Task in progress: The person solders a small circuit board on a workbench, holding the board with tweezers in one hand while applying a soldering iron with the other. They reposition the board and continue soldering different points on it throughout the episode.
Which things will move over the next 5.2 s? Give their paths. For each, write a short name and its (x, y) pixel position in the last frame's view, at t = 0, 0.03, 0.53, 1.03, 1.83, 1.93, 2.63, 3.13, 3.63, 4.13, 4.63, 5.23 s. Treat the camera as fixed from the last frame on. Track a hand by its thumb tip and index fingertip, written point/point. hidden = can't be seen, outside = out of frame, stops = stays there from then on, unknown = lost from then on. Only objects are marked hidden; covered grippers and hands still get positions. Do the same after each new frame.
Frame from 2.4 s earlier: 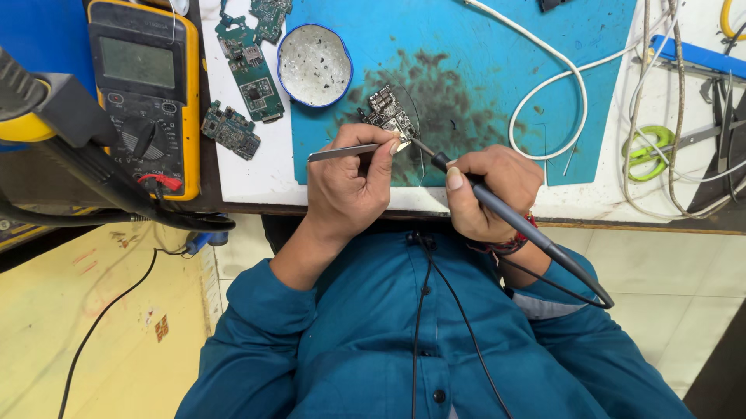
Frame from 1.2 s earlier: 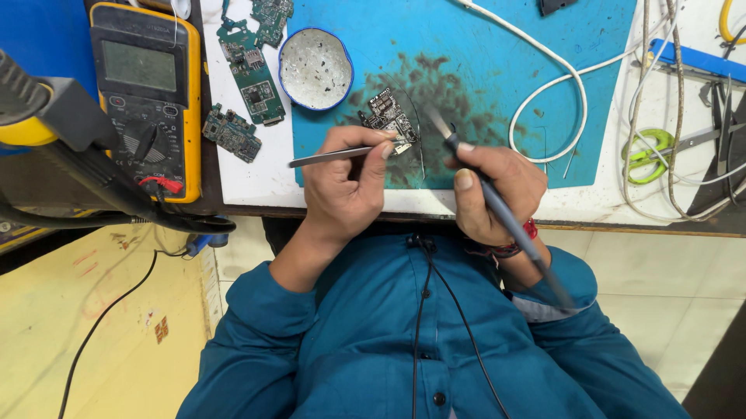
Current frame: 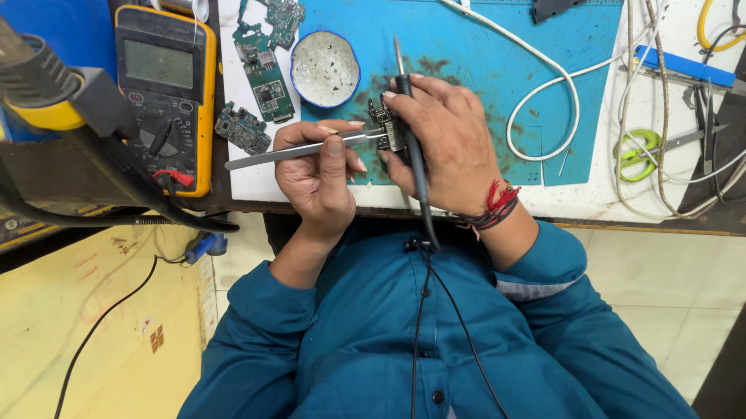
small black circuit board with silver shield: (388, 125) (389, 123) (416, 110) stops
metal tweezers: (307, 150) (305, 150) (321, 140) (341, 142) (350, 142) stops
gray soldering iron: (413, 140) (413, 138) (476, 133) (470, 204) stops
left hand: (335, 141)/(323, 134) (335, 141)/(323, 134) (360, 132)/(347, 120) (386, 133)/(377, 128) (390, 133)/(381, 131) stops
right hand: (389, 154)/(391, 94) (388, 152)/(393, 92) (450, 123)/(497, 71) (438, 174)/(456, 162) (435, 174)/(449, 169) stops

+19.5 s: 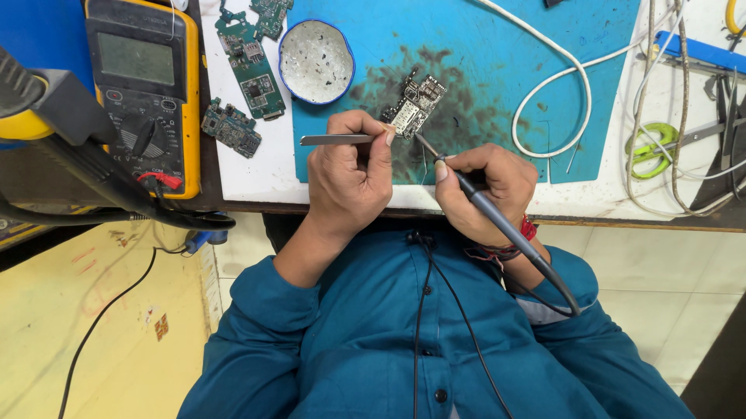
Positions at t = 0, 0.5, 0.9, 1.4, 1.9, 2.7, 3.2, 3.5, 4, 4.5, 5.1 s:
small black circuit board with silver shield: (416, 102) (415, 102) (415, 102) (415, 103) (416, 103) (414, 101) (415, 100) (414, 99) (412, 100) (414, 102) (409, 120)
gray soldering iron: (483, 203) (482, 202) (484, 202) (484, 202) (485, 200) (489, 199) (486, 198) (488, 197) (487, 191) (472, 180) (483, 177)
left hand: (390, 131)/(377, 128) (390, 131)/(376, 128) (390, 130)/(376, 128) (390, 130)/(376, 128) (391, 129)/(376, 125) (387, 129)/(373, 123) (393, 131)/(380, 126) (393, 130)/(379, 125) (386, 135)/(371, 124) (395, 148)/(387, 135) (393, 148)/(386, 137)
right hand: (444, 164)/(453, 162) (442, 164)/(453, 164) (445, 163)/(456, 162) (444, 161)/(453, 162) (445, 161)/(455, 160) (449, 156)/(460, 158) (446, 159)/(456, 159) (447, 156)/(458, 157) (451, 153)/(462, 147) (448, 138)/(456, 109) (455, 149)/(470, 97)

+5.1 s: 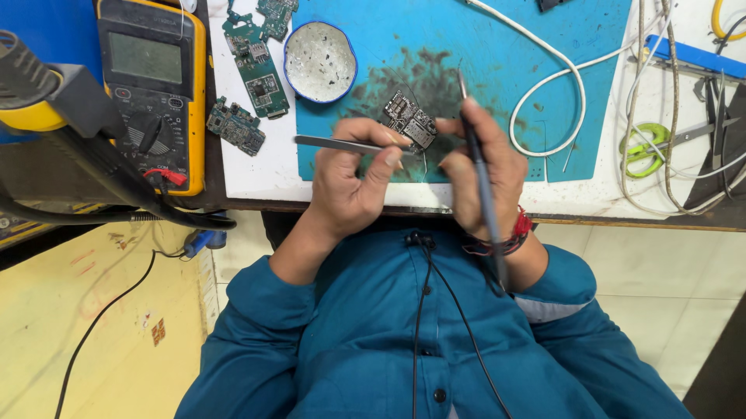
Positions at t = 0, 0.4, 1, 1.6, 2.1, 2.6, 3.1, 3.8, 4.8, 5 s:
metal tweezers: (352, 145) (352, 141) (369, 153) stops
gray soldering iron: (481, 177) (500, 185) (513, 194) (509, 191) stops
left hand: (393, 148)/(386, 137) (395, 137)/(392, 122) (410, 144)/(410, 130) stops
right hand: (454, 149)/(468, 99) (463, 147)/(476, 126) (474, 163)/(481, 161) (467, 156)/(475, 157) stops

